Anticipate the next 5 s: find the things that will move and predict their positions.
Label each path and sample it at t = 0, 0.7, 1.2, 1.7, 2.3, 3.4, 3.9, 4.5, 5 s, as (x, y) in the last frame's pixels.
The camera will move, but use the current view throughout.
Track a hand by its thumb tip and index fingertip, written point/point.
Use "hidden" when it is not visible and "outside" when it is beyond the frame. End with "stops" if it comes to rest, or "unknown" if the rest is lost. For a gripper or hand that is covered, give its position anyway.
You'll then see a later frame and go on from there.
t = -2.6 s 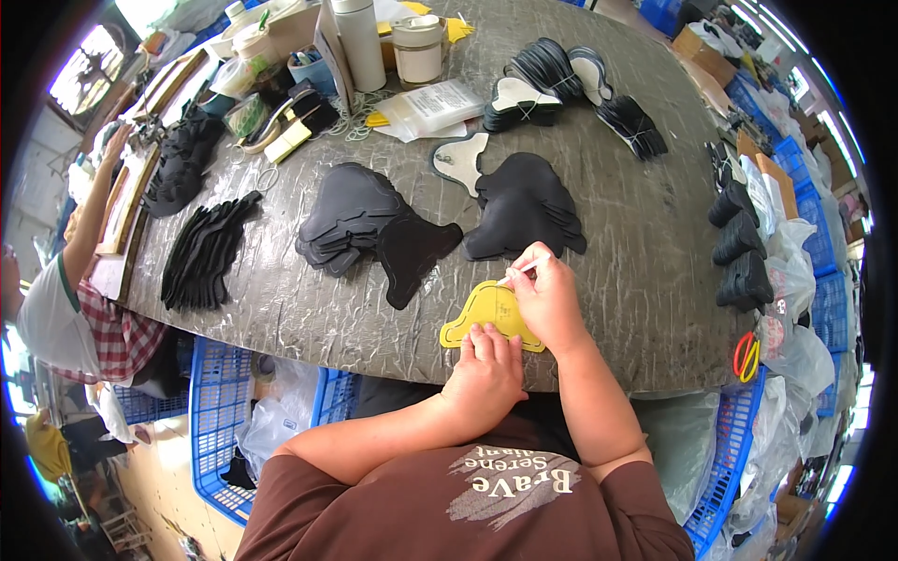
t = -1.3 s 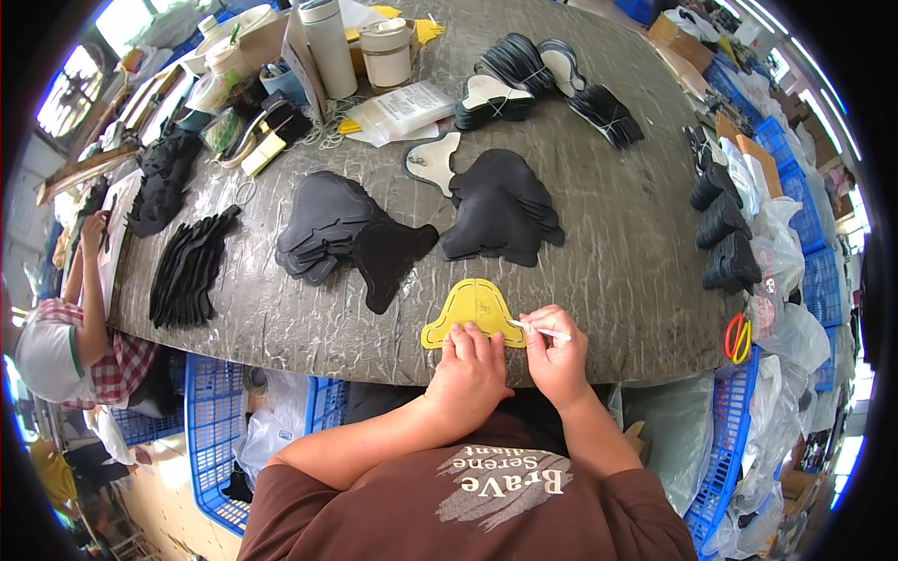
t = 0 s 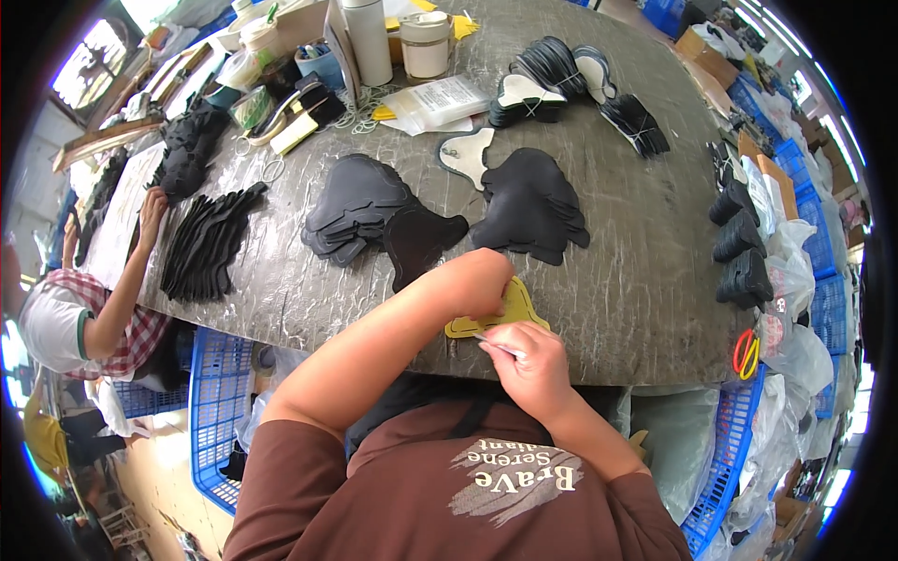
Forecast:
yellow bell-shaped template: (505, 309) (509, 301) (500, 312) (501, 312) (502, 312) (398, 210) (463, 325) (437, 312) (437, 312)
white marking pen: (501, 346) (494, 334) (527, 319) (529, 322) (548, 328) (550, 216) (561, 241) (563, 278) (560, 278)
black leather piece: hidden hidden hidden hidden hidden (422, 239) (418, 235) (415, 239) (371, 195)
black leather piece: (420, 240) (420, 240) (420, 240) (420, 240) (420, 240) (420, 240) (420, 240) (430, 251) (399, 230)
black leather piece: (523, 222) (523, 222) (523, 222) (523, 222) (523, 222) (518, 220) (522, 232) (530, 264) (527, 265)
right hand: (487, 345)/(497, 342) (478, 334)/(485, 336) (510, 317)/(517, 322) (511, 320)/(521, 323) (536, 325)/(545, 329) (538, 250)/(553, 224) (544, 265)/(556, 249) (546, 302)/(562, 277) (539, 304)/(560, 281)

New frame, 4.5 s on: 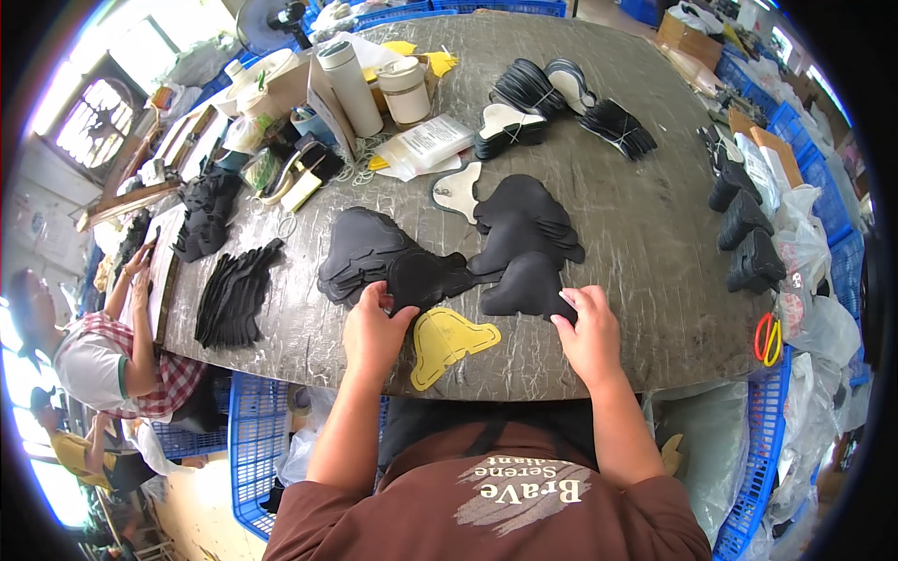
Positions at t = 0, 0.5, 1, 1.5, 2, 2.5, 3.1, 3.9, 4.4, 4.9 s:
yellow bell-shaped template: (448, 342) (448, 342) (470, 346) (453, 295) (401, 233) (509, 340) (512, 355) (515, 333) stops
white marking pen: (565, 296) (563, 296) (558, 294) (548, 323) (537, 354) (548, 346) (525, 291) (548, 348) stops
black leather piece: (421, 278) (374, 243) (388, 241) stops
black leather piece: (432, 288) (405, 271) hidden hidden hidden hidden hidden hidden hidden hidden
black leather piece: (529, 288) (526, 288) (526, 287) (526, 304) (511, 335) (518, 306) (505, 314) (574, 225) stops
left hand: (410, 312)/(380, 288) (354, 273)/(336, 253) (448, 366)/(431, 323) (427, 317)/(416, 312) (388, 259)/(384, 259) (484, 358)/(479, 320) (486, 363)/(478, 343) (485, 367)/(486, 344) (483, 366)/(488, 347) (534, 415)/(531, 356)
right hand: (552, 321)/(564, 295) (546, 324)/(563, 299) (548, 321)/(562, 295) (551, 339)/(549, 320) (540, 372)/(534, 354) (536, 374)/(547, 341) (518, 313)/(512, 298) (540, 372)/(553, 344) (543, 368)/(554, 346) (547, 367)/(556, 345)

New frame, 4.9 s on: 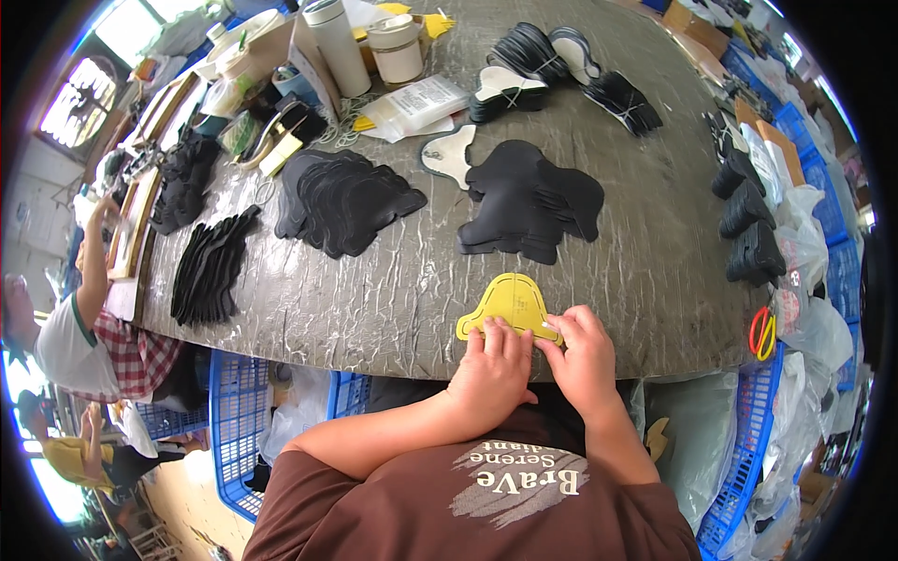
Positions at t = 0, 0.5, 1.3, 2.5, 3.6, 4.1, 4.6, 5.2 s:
white marking pen: (550, 327) (525, 298) (512, 282) (540, 262) (573, 333) (585, 357) (580, 343) (492, 332)
left hand: (525, 394)/(523, 333) (522, 377)/(520, 333) (521, 369)/(517, 334) (522, 379)/(522, 330) (517, 381)/(519, 331) (513, 376)/(518, 332) (501, 312)/(499, 296) (500, 312)/(502, 298)
right hand: (540, 345)/(551, 323) (508, 300)/(512, 306) (499, 287)/(506, 286) (527, 263)/(536, 264) (562, 326)/(567, 329) (570, 349)/(579, 350) (563, 341)/(573, 344) (481, 332)/(487, 331)

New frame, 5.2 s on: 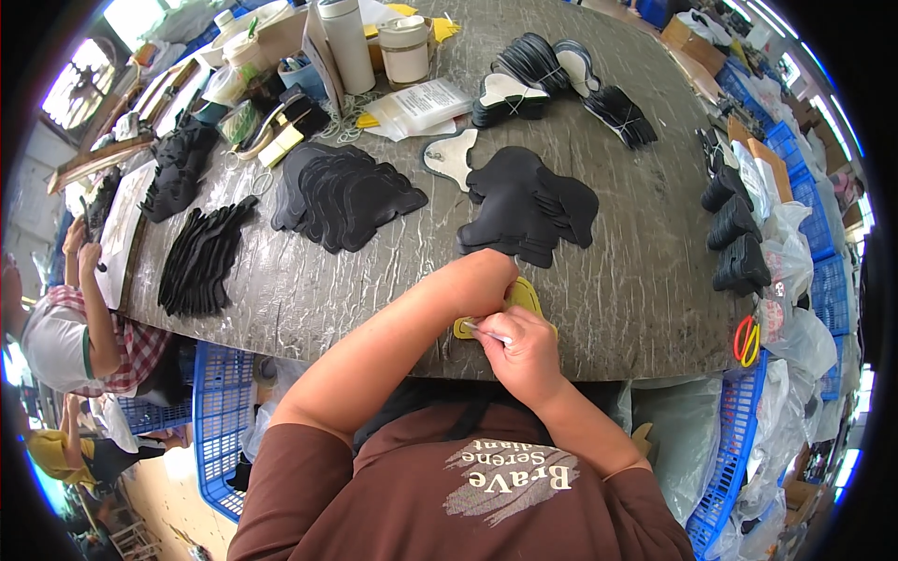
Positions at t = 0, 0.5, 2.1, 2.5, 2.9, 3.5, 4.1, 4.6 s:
yellow bell-shaped template: (515, 302) (509, 308) (513, 315) (516, 313) (511, 315) (407, 230) (478, 311) (478, 304)
white marking pen: (488, 332) (512, 332) (573, 340) (590, 231) (593, 228) (510, 354) (519, 328) (512, 325)
black leather piece: (571, 203) (571, 203) (571, 203) (571, 203) (570, 208) (474, 318) hidden hidden
left hand: (494, 313)/(496, 300) (496, 316)/(497, 299) (496, 321)/(494, 301) (497, 317)/(507, 274) (501, 310)/(503, 272) (391, 198)/(386, 200) (450, 346)/(444, 314) (449, 338)/(448, 317)
right hand: (477, 332)/(484, 331) (497, 332)/(504, 333) (556, 338)/(564, 340) (584, 244)/(590, 234) (588, 243)/(596, 232) (518, 350)/(519, 345) (506, 352)/(520, 323) (506, 344)/(515, 321)

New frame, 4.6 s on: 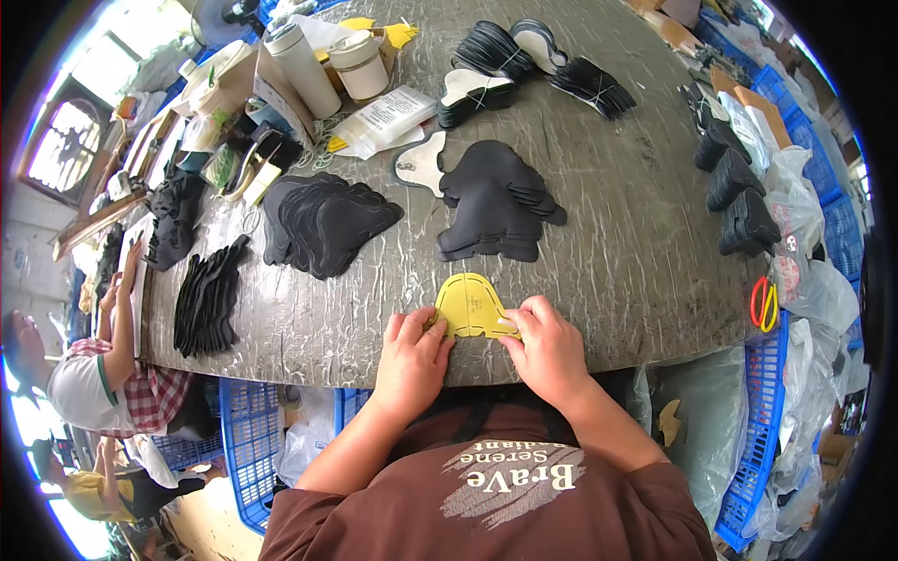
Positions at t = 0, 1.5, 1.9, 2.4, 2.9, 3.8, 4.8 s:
yellow bell-shaped template: (470, 307) (469, 306) (468, 305) (453, 307) (449, 312) (462, 305) (470, 304)
white marking pen: (508, 323) (515, 320) (514, 318) (473, 295) (461, 297) (484, 258) (504, 261)
left hand: (446, 345)/(442, 324) (505, 391)/(491, 335) stops
right hand: (504, 343)/(510, 319) (510, 338)/(513, 314) (510, 336)/(514, 315) (456, 305)/(462, 301) (446, 305)/(451, 303) (466, 265)/(476, 265) (488, 265)/(496, 266)

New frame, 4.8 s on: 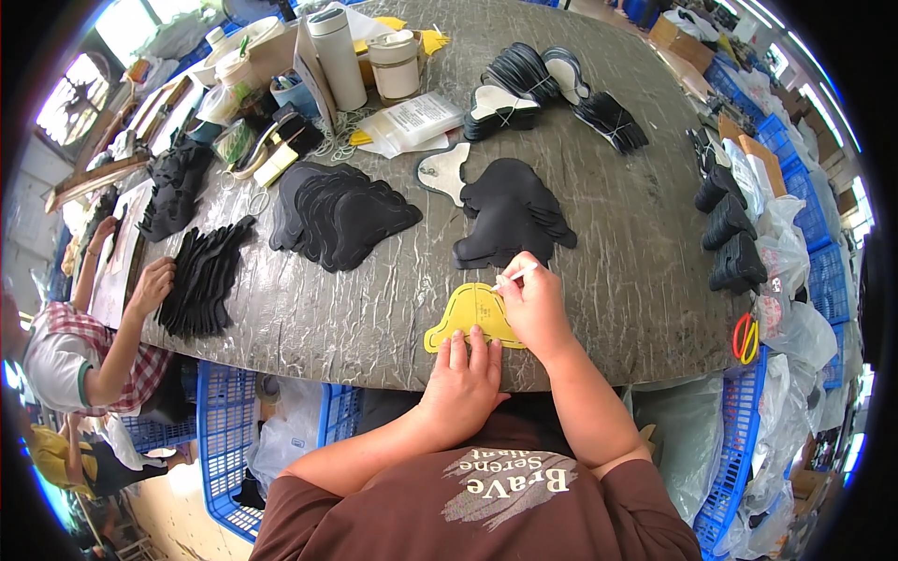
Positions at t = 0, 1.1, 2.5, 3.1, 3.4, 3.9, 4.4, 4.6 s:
white marking pen: (515, 276) (534, 325) (481, 350) (458, 351) (479, 343) (506, 329) stops
left hand: (500, 397)/(493, 344) (498, 398)/(490, 344) (470, 326)/(466, 311) stops
right hand: (499, 279)/(507, 281) (520, 321)/(526, 323) (464, 352)/(473, 348) (445, 352)/(453, 352) (463, 344)/(469, 344) (485, 331)/(496, 333) stops

